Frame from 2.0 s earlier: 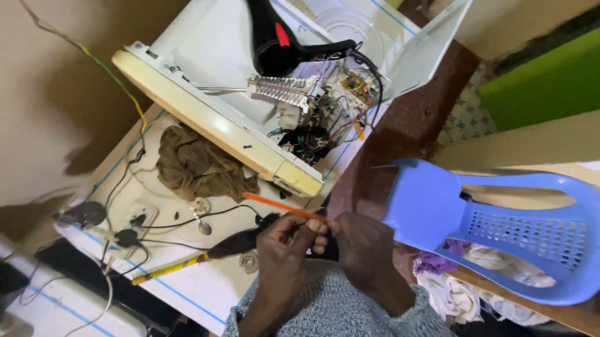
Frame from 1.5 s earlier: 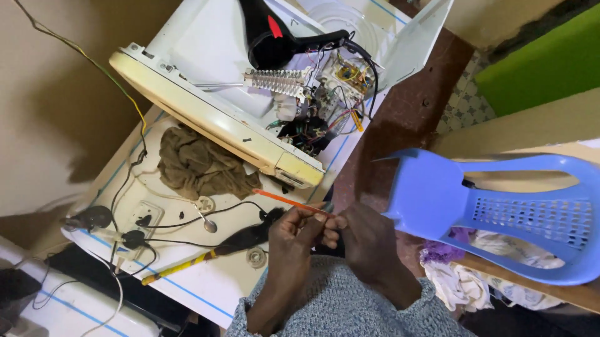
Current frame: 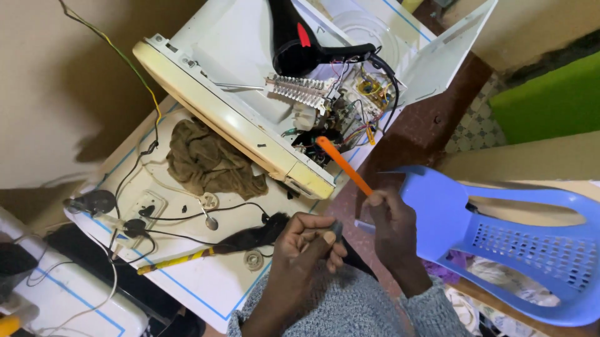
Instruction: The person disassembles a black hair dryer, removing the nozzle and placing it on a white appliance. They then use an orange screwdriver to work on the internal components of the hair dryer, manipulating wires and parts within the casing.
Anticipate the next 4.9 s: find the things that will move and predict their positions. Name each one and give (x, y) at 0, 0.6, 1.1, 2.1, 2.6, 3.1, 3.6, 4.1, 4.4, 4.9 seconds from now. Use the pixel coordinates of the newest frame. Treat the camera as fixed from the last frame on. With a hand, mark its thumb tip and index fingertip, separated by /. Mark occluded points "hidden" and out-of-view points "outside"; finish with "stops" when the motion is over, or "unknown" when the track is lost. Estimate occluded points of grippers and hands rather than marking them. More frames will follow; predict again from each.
orange hacksaw blade: (354, 176) (339, 192) (335, 204) (310, 228) (347, 198) (344, 198) (349, 188) (307, 240) (306, 254) (350, 213)
small black plastic piece: (336, 228) (331, 219) (322, 218) (327, 224) (322, 222) (331, 223) (329, 231) (332, 233) (338, 242) (339, 247)
left hand: (332, 234)/(333, 225) (328, 227)/(332, 217) (322, 220)/(333, 216) (325, 232)/(333, 216) (322, 223)/(325, 202) (327, 226)/(320, 224) (323, 236)/(330, 225) (326, 242)/(327, 230) (335, 253)/(336, 237) (338, 244)/(348, 245)
right hand: (374, 196)/(367, 209) (336, 229)/(337, 233) (360, 223)/(348, 231) (345, 226)/(340, 236) (355, 223)/(350, 222) (334, 235)/(336, 223) (365, 213)/(354, 225) (353, 238)/(348, 252) (345, 251)/(344, 256) (347, 235)/(349, 233)

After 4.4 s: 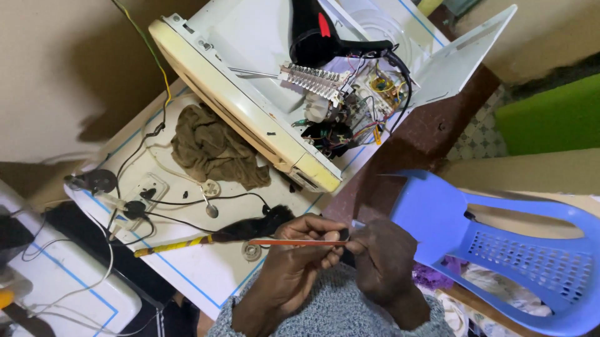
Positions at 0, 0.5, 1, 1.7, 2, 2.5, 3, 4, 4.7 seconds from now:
orange hacksaw blade: (311, 243) (358, 205) (344, 195) (312, 219) (317, 215) (312, 221) (353, 187) (338, 194) (338, 190)
small black plastic piece: (343, 234) (345, 239) (337, 219) (337, 222) (336, 216) (333, 220) (331, 223) (331, 220) (325, 216)
left hand: (340, 245)/(342, 229) (344, 235)/(354, 237) (336, 226)/(344, 221) (335, 229)/(341, 221) (330, 227)/(340, 213) (325, 227)/(337, 211) (328, 230)/(334, 217) (331, 230)/(336, 221) (326, 225)/(335, 213)
right hand: (352, 242)/(349, 248) (354, 227)/(355, 225) (372, 214)/(363, 218) (354, 224)/(350, 234) (353, 222)/(350, 239) (344, 230)/(344, 242) (382, 207)/(370, 216) (367, 209)/(367, 212) (364, 206)/(365, 209)

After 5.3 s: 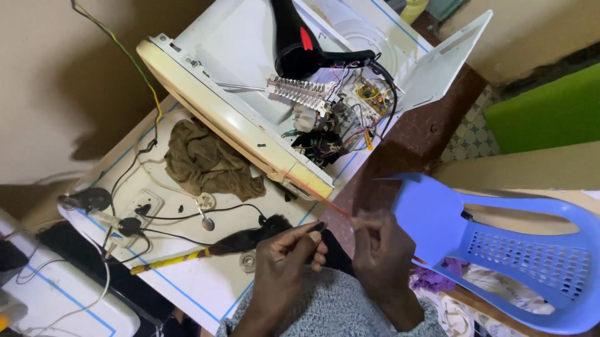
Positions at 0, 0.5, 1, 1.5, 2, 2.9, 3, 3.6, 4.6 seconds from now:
orange hacksaw blade: (333, 206) (326, 202) (354, 212) (355, 201) (318, 220) (324, 208) (310, 221) (306, 223) (344, 199)
small black plastic piece: (318, 227) (325, 231) (337, 230) (324, 219) (334, 224) (327, 221) (330, 223) (326, 227) (337, 220)
left hand: (316, 234)/(326, 224) (323, 237)/(332, 227) (343, 233)/(339, 242) (326, 224)/(325, 221) (333, 231)/(336, 233) (329, 227)/(331, 227) (328, 230)/(333, 234) (328, 233)/(332, 234) (338, 224)/(334, 230)
right hand: (357, 221)/(359, 225) (349, 224)/(350, 224) (346, 227)/(355, 240) (373, 222)/(359, 227) (349, 230)/(344, 242) (351, 227)/(352, 227) (346, 226)/(348, 227) (338, 235)/(338, 241) (365, 219)/(366, 227)

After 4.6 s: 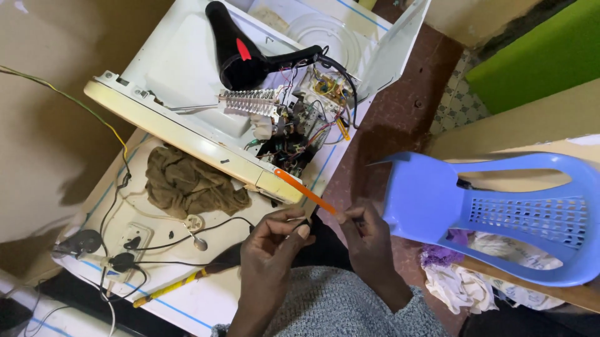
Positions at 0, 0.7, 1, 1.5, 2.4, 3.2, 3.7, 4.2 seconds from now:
orange hacksaw blade: (316, 198) (315, 204) (314, 202) (298, 226) (315, 195) (280, 230) (311, 188) (280, 210)
small black plastic piece: (304, 224) (303, 224) (312, 234) (314, 236) (315, 237) (306, 241) (305, 227) (301, 233)
left hand: (304, 228)/(303, 234) (305, 229)/(310, 203) (307, 239)/(320, 215) (310, 239)/(321, 237) (315, 245)/(323, 219) (305, 241)/(315, 238) (300, 233)/(309, 226) (295, 232)/(302, 223)
right hand: (339, 215)/(343, 223) (343, 221)/(344, 227) (341, 211)/(344, 218) (333, 226)/(336, 231) (346, 209)/(347, 212) (319, 239)/(328, 238) (339, 206)/(346, 209) (310, 231)/(316, 230)

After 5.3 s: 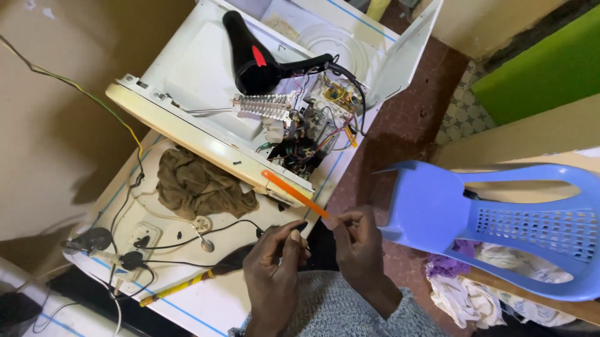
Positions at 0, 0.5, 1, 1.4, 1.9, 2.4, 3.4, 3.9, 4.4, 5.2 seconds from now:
orange hacksaw blade: (305, 200) (279, 216) (311, 198) (300, 208) (219, 306) (192, 307) (347, 186) (312, 200) (315, 186) (292, 200)
small black plastic piece: (300, 227) (302, 227) (305, 227) (312, 235) (301, 245) (308, 241) (315, 207) (315, 218) (311, 221) (328, 224)
left hand: (296, 232)/(304, 221) (304, 236)/(314, 233) (297, 232)/(307, 223) (306, 238)/(313, 232) (201, 276)/(202, 276) (177, 279)/(174, 277) (312, 211)/(312, 200) (312, 223)/(315, 219) (308, 225)/(311, 218) (326, 233)/(326, 224)
right hand: (331, 220)/(339, 221) (312, 231)/(320, 229) (337, 220)/(343, 220) (324, 230)/(322, 224) (297, 281)/(288, 259) (313, 268)/(306, 252) (363, 222)/(360, 217) (347, 216)/(351, 221) (352, 207)/(354, 210) (336, 216)/(338, 216)

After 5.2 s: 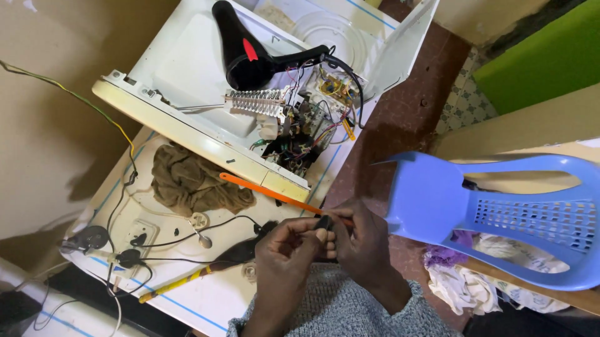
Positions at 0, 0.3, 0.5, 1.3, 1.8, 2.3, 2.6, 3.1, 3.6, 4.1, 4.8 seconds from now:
orange hacksaw blade: (286, 199) (287, 205) (317, 177) (296, 204) (278, 223) (281, 233) (279, 231) (323, 183) (307, 189) (308, 195) (317, 191)
small black plastic piece: (322, 224) (315, 224) (313, 224) (306, 225) (313, 230) (312, 230) (312, 230) (319, 227) (307, 230) (316, 230) (314, 224)
left hand: (321, 233)/(321, 224) (313, 228)/(314, 221) (311, 231)/(313, 231) (302, 230)/(309, 220) (312, 234)/(317, 232) (309, 241)/(317, 214) (308, 239)/(318, 213) (321, 234)/(328, 243) (311, 233)/(334, 238) (315, 241)/(318, 259) (318, 235)/(320, 235)
right hand: (331, 216)/(333, 215) (330, 224)/(333, 224) (348, 199)/(354, 204) (337, 218)/(338, 221) (326, 224)/(332, 230) (325, 235)/(333, 241) (320, 230)/(329, 237) (328, 217)/(333, 224) (341, 208)/(328, 218) (341, 210)/(339, 221) (320, 223)/(330, 233)

